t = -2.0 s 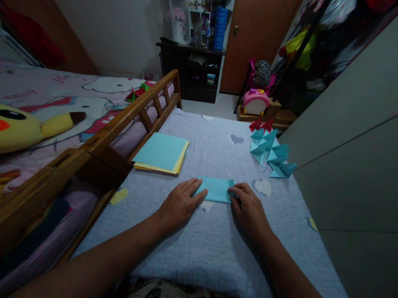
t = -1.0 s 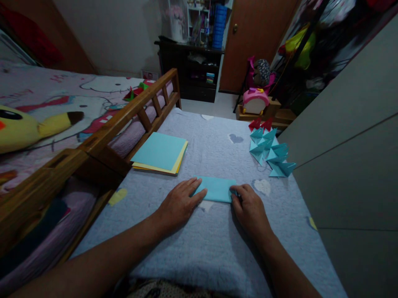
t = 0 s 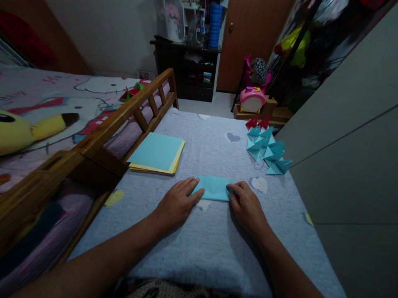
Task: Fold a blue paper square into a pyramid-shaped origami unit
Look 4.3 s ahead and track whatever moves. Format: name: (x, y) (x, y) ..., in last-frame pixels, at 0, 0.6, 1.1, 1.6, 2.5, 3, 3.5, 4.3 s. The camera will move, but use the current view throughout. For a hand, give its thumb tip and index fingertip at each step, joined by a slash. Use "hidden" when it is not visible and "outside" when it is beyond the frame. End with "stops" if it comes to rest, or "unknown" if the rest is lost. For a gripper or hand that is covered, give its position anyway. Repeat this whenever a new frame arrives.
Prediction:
left hand: (193, 197)/(204, 191) (194, 197)/(203, 190) (194, 197)/(204, 191) (193, 200)/(204, 193) (183, 205)/(194, 200) (182, 204)/(188, 201) (181, 204)/(188, 201) (193, 213)/(199, 201)
right hand: (232, 193)/(224, 188) (232, 193)/(225, 188) (230, 195)/(224, 190) (228, 199)/(221, 193) (203, 194)/(219, 187) (210, 195)/(219, 171) (234, 198)/(234, 176) (204, 217)/(200, 199)

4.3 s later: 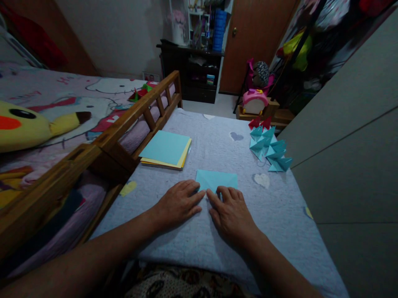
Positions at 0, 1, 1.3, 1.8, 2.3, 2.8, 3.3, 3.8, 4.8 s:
left hand: (200, 204)/(206, 193) (198, 195)/(202, 187) (209, 192)/(214, 171) (212, 189)/(218, 171) (207, 181)/(210, 185) (204, 180)/(210, 178) (204, 187)/(211, 188) (202, 183)/(205, 180) (200, 183)/(203, 181)
right hand: (210, 208)/(206, 192) (244, 195)/(240, 183) (231, 185)/(232, 172) (238, 181)/(234, 181) (258, 186)/(249, 167) (240, 191)/(225, 174) (236, 192)/(222, 189) (237, 185)/(230, 188) (233, 183)/(231, 185)

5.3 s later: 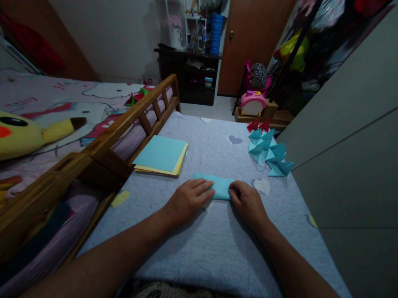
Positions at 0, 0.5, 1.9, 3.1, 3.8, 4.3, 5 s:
left hand: (207, 197)/(215, 193) (211, 206)/(219, 198) stops
right hand: (232, 191)/(229, 192) (231, 192)/(228, 193) (234, 193)/(228, 192) (231, 193)/(227, 194) (221, 201)/(216, 196) (222, 200)/(219, 190) (222, 202)/(218, 191)

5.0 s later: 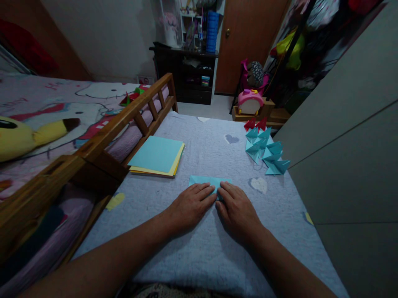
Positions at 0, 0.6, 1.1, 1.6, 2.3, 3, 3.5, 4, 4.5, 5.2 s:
left hand: (210, 204)/(218, 196) (211, 205)/(218, 197) (210, 205)/(219, 197) (211, 206)/(218, 198) (211, 205)/(218, 197) (210, 206)/(214, 195) (207, 208)/(211, 191) (204, 216)/(210, 196) (192, 227)/(198, 198) (196, 223)/(200, 200)
right hand: (219, 202)/(215, 191) (216, 203)/(214, 189) (215, 204)/(213, 189) (215, 205)/(213, 189) (215, 205)/(215, 189) (217, 203)/(215, 191) (215, 204)/(214, 192) (214, 206)/(213, 192) (215, 205)/(213, 193) (205, 224)/(202, 197)

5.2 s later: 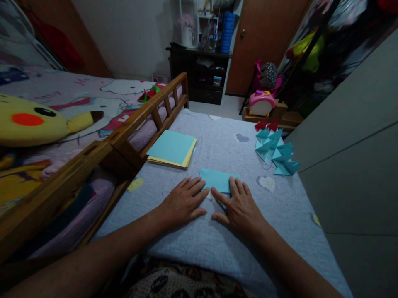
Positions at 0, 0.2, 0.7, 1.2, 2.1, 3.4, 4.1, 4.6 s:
left hand: (204, 212)/(209, 192) (202, 207)/(205, 192) (198, 203)/(201, 191) (197, 201)/(200, 192) (208, 207)/(213, 192) (208, 192)/(214, 169) (211, 191)/(219, 173) (211, 188)/(215, 180)
right hand: (213, 214)/(212, 189) (213, 214)/(212, 190) (221, 218)/(218, 192) (240, 217)/(236, 194) (216, 208)/(215, 191) (238, 190)/(235, 172) (239, 186)/(236, 181) (239, 187)/(235, 182)

